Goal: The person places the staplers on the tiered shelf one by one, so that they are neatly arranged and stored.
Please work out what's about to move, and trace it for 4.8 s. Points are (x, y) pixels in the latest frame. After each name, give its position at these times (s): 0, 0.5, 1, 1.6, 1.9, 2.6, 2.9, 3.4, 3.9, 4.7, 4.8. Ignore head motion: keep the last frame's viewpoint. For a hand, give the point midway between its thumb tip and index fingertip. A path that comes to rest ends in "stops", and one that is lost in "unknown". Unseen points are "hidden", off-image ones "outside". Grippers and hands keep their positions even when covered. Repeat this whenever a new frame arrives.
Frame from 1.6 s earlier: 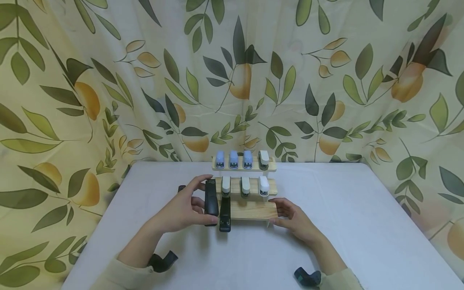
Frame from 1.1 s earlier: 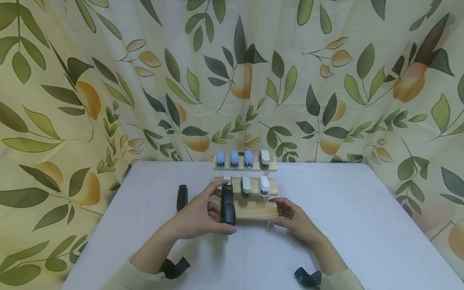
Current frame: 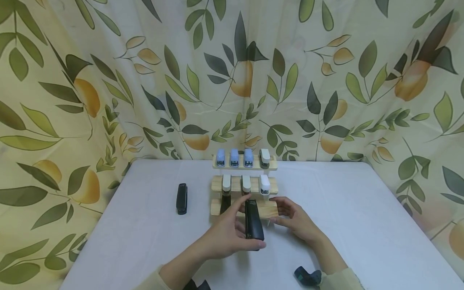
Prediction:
large black stapler: (254, 222) (256, 224) (257, 222) (259, 219) (261, 216) (263, 213) stops
left hand: (266, 215) (267, 216) (267, 214) (268, 212) (271, 211) (273, 207) (273, 205) (273, 203) (274, 201) (273, 204) (273, 205)

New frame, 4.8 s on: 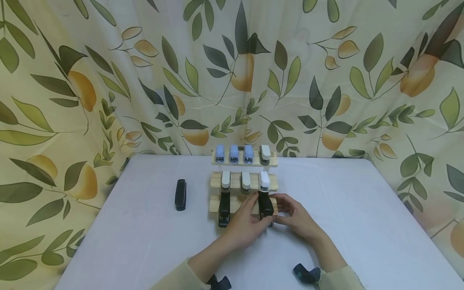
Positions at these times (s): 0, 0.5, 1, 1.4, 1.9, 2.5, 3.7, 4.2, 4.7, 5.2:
left hand: (273, 203) (270, 211) (267, 214) (253, 197) (220, 175) (195, 174) (191, 192) stops

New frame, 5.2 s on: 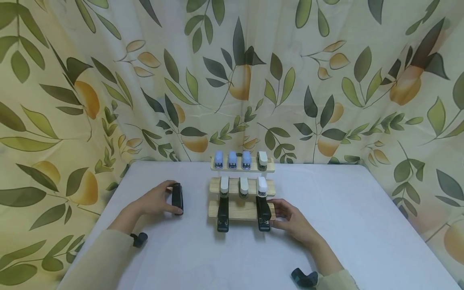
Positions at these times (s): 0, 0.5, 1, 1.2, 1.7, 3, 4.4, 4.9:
glossy black stapler: (177, 198) (180, 193) (187, 189) (189, 188) (200, 190) (246, 214) (252, 224) (249, 219)
left hand: (188, 196) (190, 190) (198, 187) (201, 186) (212, 188) (257, 211) (263, 220) (258, 214)

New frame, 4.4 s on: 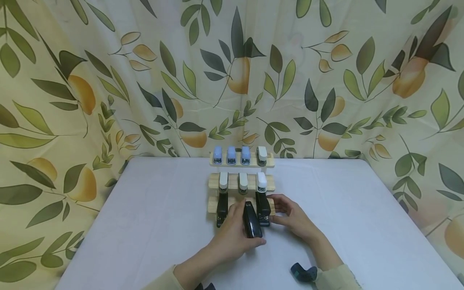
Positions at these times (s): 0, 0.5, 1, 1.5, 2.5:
glossy black stapler: (252, 221) (248, 215) (245, 210) stops
left hand: (263, 217) (258, 210) (253, 206) stops

